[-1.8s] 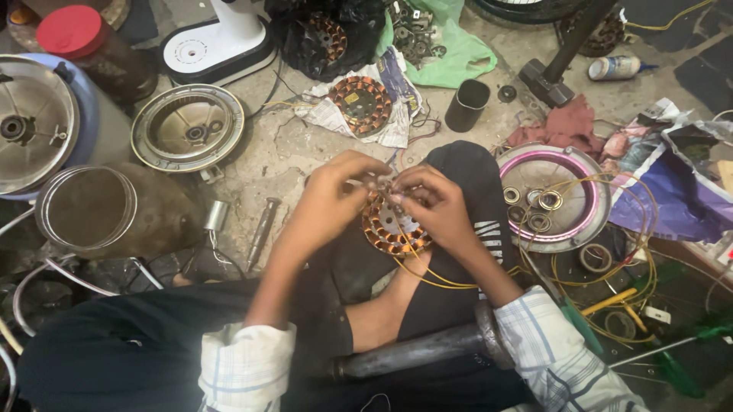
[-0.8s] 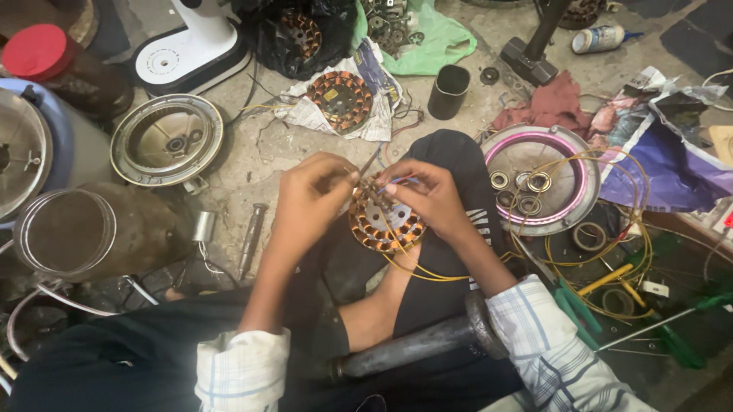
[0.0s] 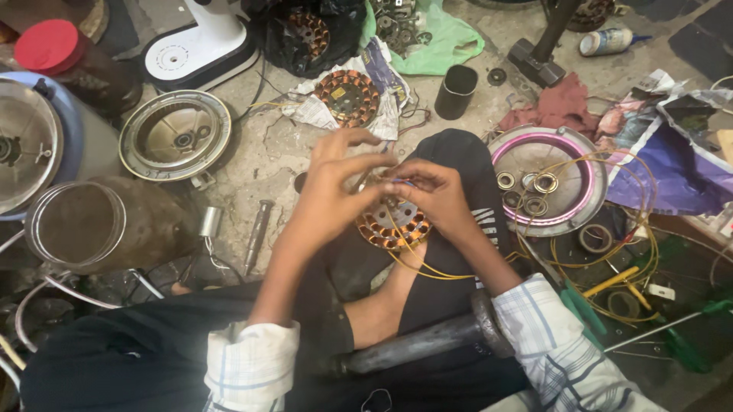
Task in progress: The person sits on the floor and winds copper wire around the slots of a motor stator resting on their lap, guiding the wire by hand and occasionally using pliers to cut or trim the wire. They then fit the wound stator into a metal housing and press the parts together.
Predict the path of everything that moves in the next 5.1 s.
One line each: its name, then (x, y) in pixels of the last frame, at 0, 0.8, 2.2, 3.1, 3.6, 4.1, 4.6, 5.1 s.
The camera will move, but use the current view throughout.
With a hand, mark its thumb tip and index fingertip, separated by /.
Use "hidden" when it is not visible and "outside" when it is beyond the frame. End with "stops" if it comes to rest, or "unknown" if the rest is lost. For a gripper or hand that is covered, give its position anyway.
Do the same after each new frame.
copper-wound stator with shaft: (393, 215) (395, 214) (394, 214) (396, 209) (394, 209) (402, 202) (404, 198) (409, 202)
yellow lead wires: (431, 272) (433, 273) (433, 273) (438, 272) (446, 283) hidden hidden hidden
left hand: (382, 188)/(387, 169) (361, 177)/(353, 172) (365, 175)/(360, 170) (371, 196)/(373, 181) (372, 187)/(378, 174) (381, 175)/(384, 163) (218, 136)/(217, 142) (196, 125)/(211, 128)
right hand: (396, 189)/(394, 177) (396, 188)/(395, 180) (382, 183)/(378, 171) (443, 252)/(456, 237) (494, 292)/(485, 283) unknown

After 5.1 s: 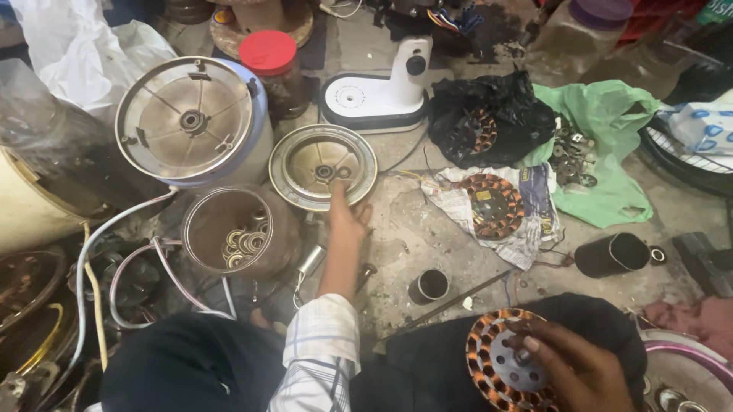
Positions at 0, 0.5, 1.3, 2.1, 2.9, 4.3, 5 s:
copper-wound stator with shaft: (518, 362) (515, 364) (541, 408) stops
cream metal motor housing: (323, 168) (384, 147) (497, 277) (494, 290) (493, 289) (428, 270) (431, 274)
small metal ring washer: (344, 173) (404, 164) (508, 304) hidden (522, 309) outside outside
left hand: (341, 173)/(347, 177) (387, 191)/(385, 175) (475, 336)/(472, 298) (484, 371)/(466, 312) (482, 361)/(478, 318) (431, 326)/(424, 295) (431, 326)/(428, 296)
right hand: (534, 349)/(521, 330) (532, 338)/(519, 325) (607, 390)/(609, 360) (537, 337)/(534, 300) (543, 326)/(551, 303) outside outside

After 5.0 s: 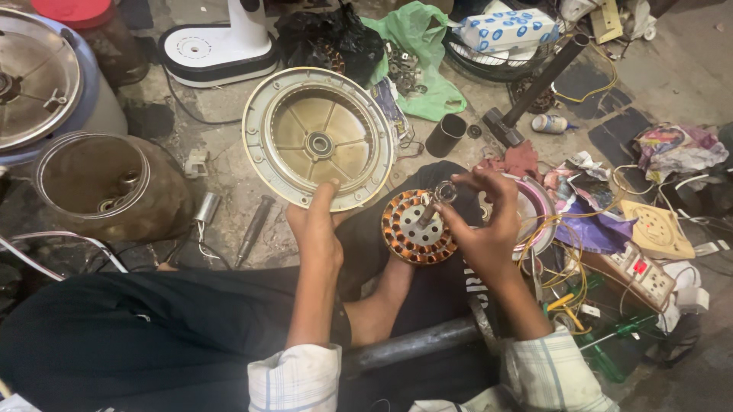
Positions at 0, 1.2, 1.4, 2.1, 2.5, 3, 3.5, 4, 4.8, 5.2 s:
cream metal motor housing: (318, 140) (365, 148) (365, 152) (380, 155) (376, 151) (364, 141) (467, 118) (547, 154) (432, 218) (432, 213)
small metal ring washer: (446, 191) (429, 196) (434, 192) (445, 197) (444, 198) (431, 216) hidden hidden hidden hidden
left hand: (332, 183)/(324, 169) (365, 193)/(360, 175) (365, 193)/(358, 176) (377, 196)/(374, 180) (373, 195)/(372, 180) (364, 191)/(360, 176) (414, 164)/(411, 119) (408, 181)/(393, 133) (411, 199)/(419, 188) (408, 193)/(418, 185)
right hand: (439, 207)/(479, 173) (434, 211)/(457, 165) (434, 213)/(464, 165) (445, 215)/(468, 174) (446, 212)/(469, 178) (457, 221)/(461, 170) (582, 65)/(494, 103) (638, 146)/(594, 125) (505, 194)/(476, 184) (508, 192)/(482, 181)

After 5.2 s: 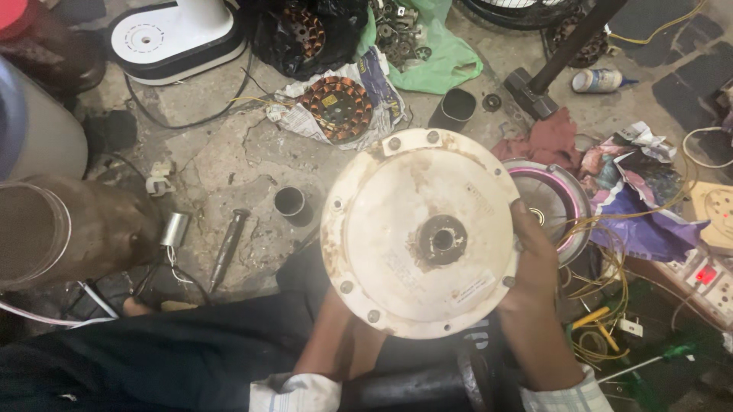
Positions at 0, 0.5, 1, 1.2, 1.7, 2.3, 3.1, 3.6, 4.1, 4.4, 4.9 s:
copper-wound stator with shaft: hidden hidden hidden hidden hidden hidden hidden (423, 274) (449, 302) (434, 304) (409, 289)
cream metal motor housing: (420, 233) (414, 239) (408, 237) (409, 242) (409, 245) (416, 242) (418, 245) (449, 256) (464, 283) (439, 290) (416, 275)
left hand: (389, 210)/(404, 196) (382, 209)/(400, 195) (376, 206)/(398, 195) (373, 207)/(396, 196) (359, 210)/(388, 196) (336, 221)/(369, 209) (360, 230)/(357, 233) (339, 220)/(357, 211) (397, 285)/(387, 244) (401, 289)/(378, 240) (398, 286)/(334, 244)
right hand: (518, 207)/(486, 188) (508, 212)/(478, 196) (499, 210)/(470, 195) (497, 215)/(470, 199) (490, 220)/(463, 205) (489, 217)/(467, 206) (417, 244)/(423, 222) (482, 237)/(470, 231) (513, 246)/(477, 230) (514, 287)/(517, 237) (443, 280)/(472, 229)

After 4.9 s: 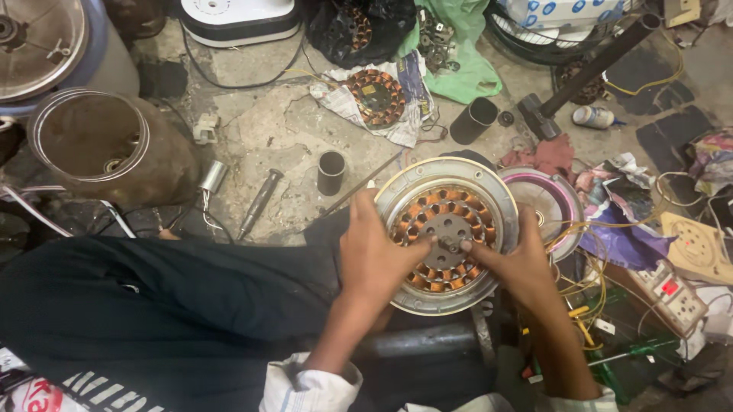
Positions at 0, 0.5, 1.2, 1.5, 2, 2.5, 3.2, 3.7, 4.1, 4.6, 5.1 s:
copper-wound stator with shaft: (444, 239) (442, 242) (427, 238) (427, 239) (428, 239) (439, 236) (525, 244) (497, 247) (491, 248) (488, 234) (481, 233)
cream metal motor housing: (444, 236) (440, 236) (428, 235) (429, 236) (430, 235) (438, 232) (530, 250) (497, 252) (490, 253) (479, 253) (477, 253)
left hand: (432, 238)/(380, 197) (413, 216)/(395, 199) (380, 192)/(396, 188) (383, 193)/(398, 189) (383, 192)/(396, 192) (397, 195)/(404, 192) (450, 196)/(470, 195) (447, 208)/(460, 207) (439, 208)/(450, 209) (433, 215)/(435, 217) (425, 218)/(416, 212)
right hand: (465, 245)/(492, 207) (491, 236)/(496, 206) (498, 213)/(483, 214) (498, 213)/(481, 211) (498, 211)/(482, 208) (511, 208)/(502, 196) (619, 219)/(606, 188) (565, 229)/(556, 204) (557, 230)/(549, 205) (542, 235)/(531, 214) (539, 232)/(529, 213)

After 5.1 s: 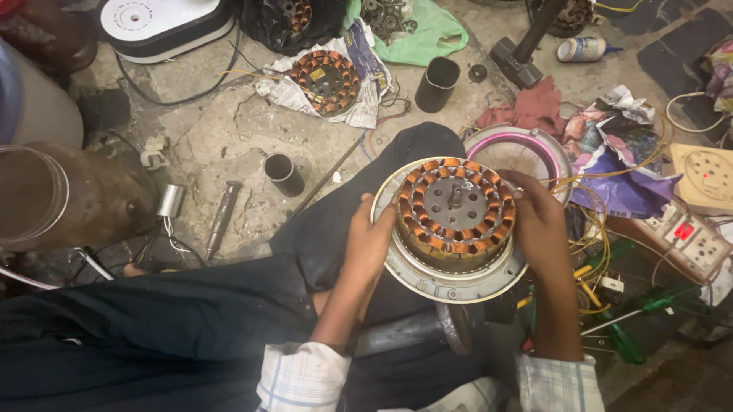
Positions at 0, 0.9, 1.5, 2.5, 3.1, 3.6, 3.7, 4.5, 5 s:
copper-wound stator with shaft: (455, 208) (407, 215) (428, 206) (419, 198) (409, 196) (346, 223) (321, 213) (285, 242) (264, 245)
cream metal motor housing: (451, 231) (407, 229) (429, 216) (425, 212) (411, 225) stops
left hand: (391, 204)/(386, 196) (319, 188)/(336, 172) (336, 182)/(354, 174) (350, 182)/(359, 172) (348, 185)/(360, 164) (270, 204)/(302, 161) (252, 208)/(291, 170) (260, 222)/(283, 196) (254, 230)/(283, 199)
right hand: (518, 197)/(505, 177) (502, 161)/(475, 145) (522, 164)/(506, 140) (487, 173)/(480, 156) (416, 250)/(442, 153) (369, 317)/(376, 188) (346, 305)/(316, 212) (379, 239)/(377, 162) (351, 223)/(332, 203)

